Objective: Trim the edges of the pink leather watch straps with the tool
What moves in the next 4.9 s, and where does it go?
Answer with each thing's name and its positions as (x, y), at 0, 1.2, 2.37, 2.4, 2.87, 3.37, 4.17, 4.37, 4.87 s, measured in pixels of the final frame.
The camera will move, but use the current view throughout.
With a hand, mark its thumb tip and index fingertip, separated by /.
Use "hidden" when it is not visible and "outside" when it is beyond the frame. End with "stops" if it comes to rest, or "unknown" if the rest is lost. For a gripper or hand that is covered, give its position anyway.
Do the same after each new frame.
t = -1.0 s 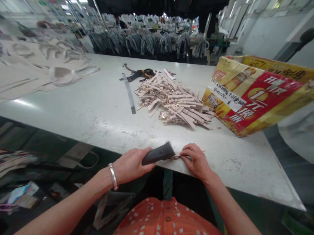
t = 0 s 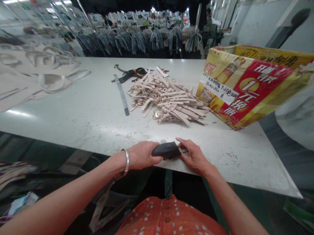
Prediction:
black electric trimmer: (165, 151) (160, 152) (150, 153) (150, 153) (157, 155) (151, 150) (135, 156) stops
pink leather buckle strap: (183, 150) (182, 150) (184, 150) (184, 150) (185, 152) (194, 144) (239, 146) stops
left hand: (161, 158)/(158, 158) (156, 160)/(154, 157) (146, 162)/(144, 161) (146, 163)/(144, 162) (152, 165)/(151, 163) (147, 161)/(146, 158) (131, 166)/(132, 163) stops
right hand: (180, 154)/(176, 139) (180, 154)/(177, 149) (186, 152)/(184, 153) (186, 153)/(184, 154) (184, 155)/(182, 157) (196, 148)/(194, 144) unknown

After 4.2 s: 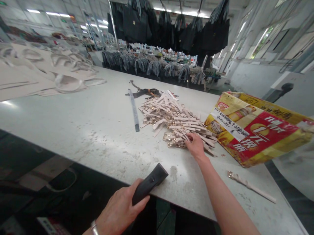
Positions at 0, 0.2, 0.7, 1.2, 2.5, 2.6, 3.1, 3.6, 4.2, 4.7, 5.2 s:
black electric trimmer: (150, 183) (147, 182) (146, 181) (157, 184) (163, 180) (164, 179) (167, 185) (171, 187) (182, 186) (184, 185) (181, 185)
pink leather buckle strap: hidden hidden (184, 167) (185, 182) (185, 183) (185, 183) (186, 182) (189, 186) (193, 181) (194, 179) (193, 178)
left hand: (146, 196)/(146, 191) (142, 194)/(143, 190) (142, 194)/(143, 188) (153, 197)/(152, 191) (157, 190)/(154, 188) (158, 190)/(155, 188) (160, 197)/(158, 192) (165, 200)/(161, 194) (175, 198)/(171, 191) (178, 195)/(173, 188) (176, 198)/(172, 191)

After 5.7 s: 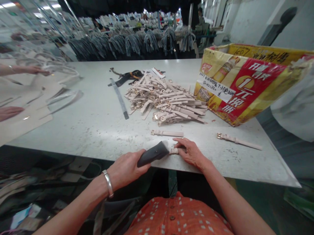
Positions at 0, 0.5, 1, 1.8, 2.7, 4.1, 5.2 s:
black electric trimmer: (154, 154) (153, 148) (154, 147) (164, 157) (152, 151) (150, 154) (153, 146)
pink leather buckle strap: (175, 151) (174, 151) (173, 151) (181, 154) (199, 145) (235, 140) (235, 140)
pink leather buckle strap: (167, 133) (167, 133) (167, 133) (167, 133) (167, 133) (173, 149) (173, 149)
left hand: (148, 163)/(146, 162) (151, 158)/(149, 158) (152, 156)/(150, 156) (159, 168)/(157, 166) (149, 160)/(147, 160) (144, 164)/(143, 160) (149, 156)/(148, 153)
right hand: (180, 151)/(173, 140) (178, 152)/(172, 141) (177, 152)/(176, 150) (179, 160)/(175, 150) (200, 147)/(198, 137) (172, 152)/(166, 150) (176, 152)/(171, 145)

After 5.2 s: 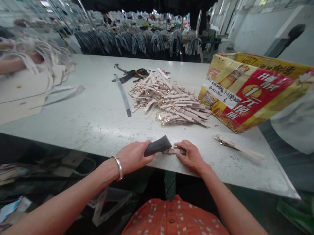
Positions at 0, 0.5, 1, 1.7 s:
black electric trimmer: (158, 146) (168, 155) (164, 158) (165, 155)
left hand: (154, 156)/(152, 153) (161, 165)/(159, 160) (158, 168)/(156, 163) (160, 165)/(157, 160)
right hand: (179, 155)/(174, 147) (182, 155)/(174, 142) (183, 153)/(175, 141) (184, 152)/(175, 139)

